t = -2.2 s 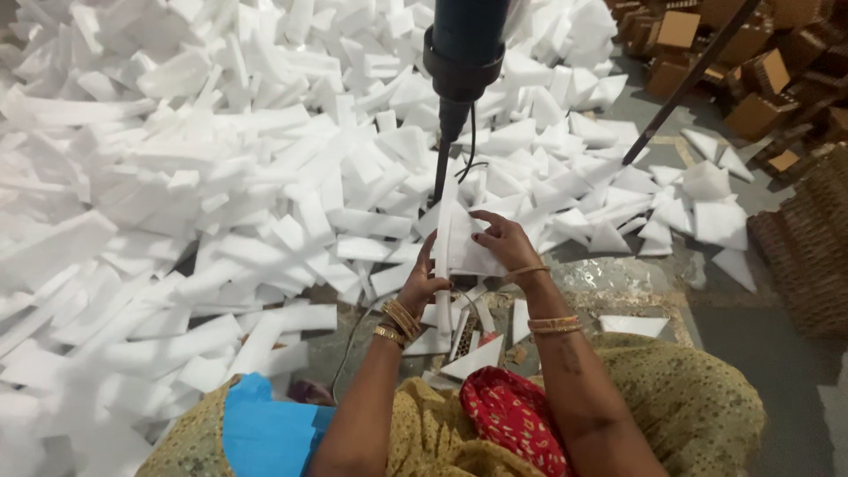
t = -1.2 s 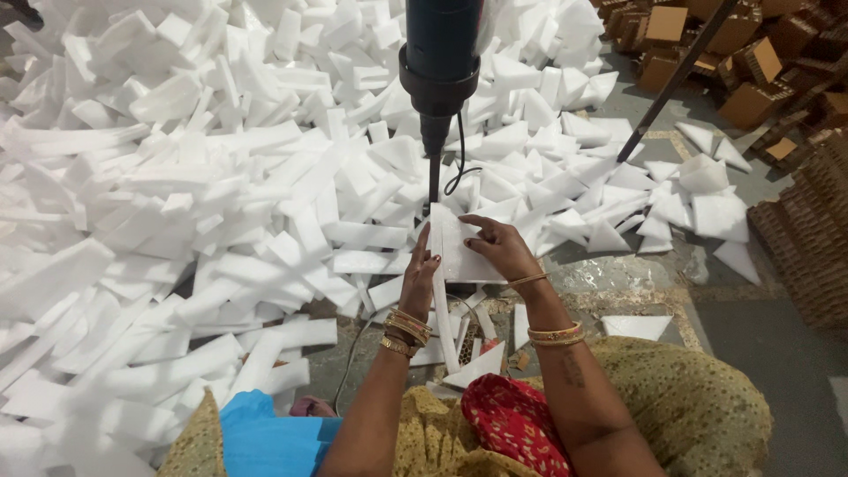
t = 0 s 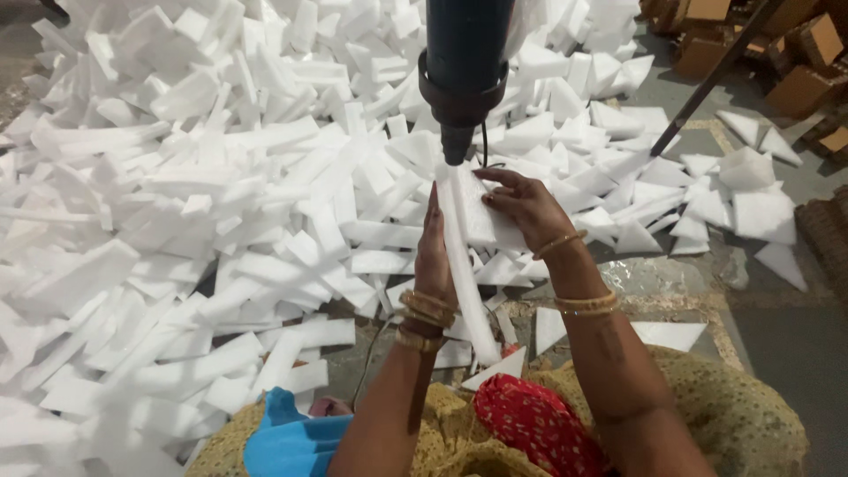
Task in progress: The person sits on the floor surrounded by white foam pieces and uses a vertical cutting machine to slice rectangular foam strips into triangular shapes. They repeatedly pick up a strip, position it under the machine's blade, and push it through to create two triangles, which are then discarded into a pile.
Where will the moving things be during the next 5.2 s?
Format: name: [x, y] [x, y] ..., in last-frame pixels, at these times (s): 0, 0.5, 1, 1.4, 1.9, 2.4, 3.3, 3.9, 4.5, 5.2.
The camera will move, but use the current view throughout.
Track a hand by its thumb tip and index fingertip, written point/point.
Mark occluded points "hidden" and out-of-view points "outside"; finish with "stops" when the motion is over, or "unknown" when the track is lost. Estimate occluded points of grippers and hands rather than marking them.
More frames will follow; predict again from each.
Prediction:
white foam strip: [460, 269] [451, 300] [414, 292] [401, 297] [418, 291] [422, 292] [426, 283] [434, 294] [440, 302] [443, 300]
white foam triangle: [482, 217] [472, 261] [440, 292] [439, 297] [454, 310] [456, 310] [462, 314] [466, 319] [470, 322] [477, 319]
white foam triangle: [549, 327] [549, 327] [549, 327] [549, 327] [542, 320] [550, 316] [450, 253] [456, 271] [455, 273] [461, 271]
left hand: [435, 211]/[441, 185] [436, 265]/[429, 232] [404, 275]/[403, 258] [393, 272]/[383, 260] [410, 268]/[409, 252] [415, 269]/[413, 253] [430, 269]/[418, 251] [431, 269]/[424, 248] [437, 270]/[428, 247] [437, 264]/[434, 244]
right hand: [485, 200]/[477, 176] [470, 247]/[461, 219] [455, 298]/[447, 293] [528, 260]/[527, 251] [526, 320]/[562, 304] [533, 327]/[557, 310] [477, 242]/[495, 214] [471, 260]/[467, 234] [468, 265]/[461, 241] [474, 258]/[466, 238]

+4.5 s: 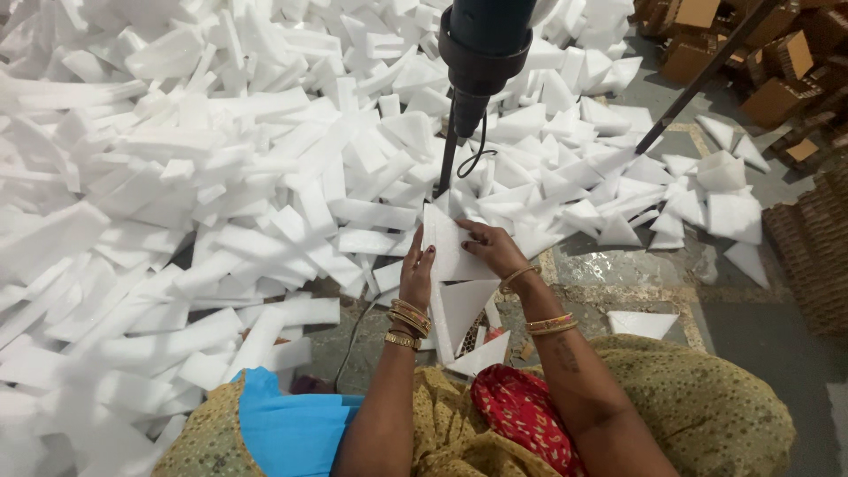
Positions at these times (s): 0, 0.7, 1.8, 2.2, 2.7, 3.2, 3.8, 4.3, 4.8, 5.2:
white foam strip: [433, 282] [438, 280] [460, 245] [462, 275] [453, 283] [448, 287] outside hidden hidden hidden
white foam triangle: [462, 303] [471, 301] [498, 260] [501, 292] [485, 297] [480, 307] outside hidden hidden hidden
white foam triangle: [456, 252] [466, 249] [533, 170] [522, 227] [503, 243] [484, 259] outside hidden hidden hidden
white foam strip: [388, 276] [388, 276] [388, 276] [388, 276] [388, 276] [388, 276] [388, 276] [388, 276] [388, 276] [470, 193]
left hand: [432, 250]/[423, 227] [433, 244]/[429, 223] [442, 182]/[446, 160] [444, 235]/[440, 208] [439, 244]/[432, 218] [450, 263]/[434, 229] [82, 328]/[34, 331] [298, 290]/[281, 290] [397, 343]/[383, 330] [423, 305]/[398, 283]
right hand: [464, 246]/[458, 222] [471, 240]/[463, 219] [497, 176]/[483, 150] [492, 223]/[477, 190] [477, 233]/[464, 203] [466, 240]/[456, 203] [474, 235]/[467, 226] [500, 282]/[498, 281] [498, 276]/[507, 267] [482, 286]/[481, 260]

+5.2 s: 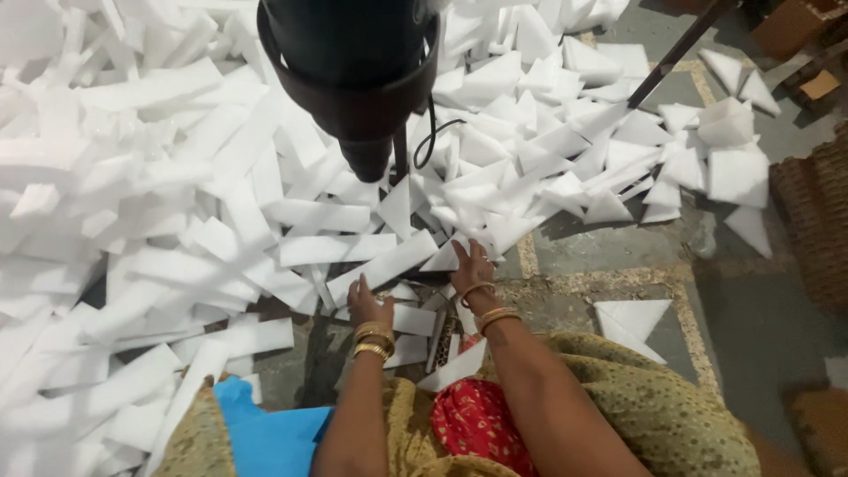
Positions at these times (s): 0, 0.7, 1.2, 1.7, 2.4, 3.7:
white foam strip: [384, 266] [429, 220] [487, 302] [487, 425] outside hidden
white foam triangle: [444, 258] [448, 257] [478, 267] [484, 286] [463, 307] [456, 315]
left hand: [391, 297]/[362, 275] [406, 303]/[391, 269] [421, 307]/[411, 281] [404, 266]/[405, 248] [411, 261]/[421, 239] [428, 292]/[420, 237]
right hand: [457, 272]/[457, 241] [466, 278]/[459, 249] [453, 300]/[458, 270] [493, 263]/[480, 251] [461, 268]/[466, 222] [460, 257]/[455, 223]

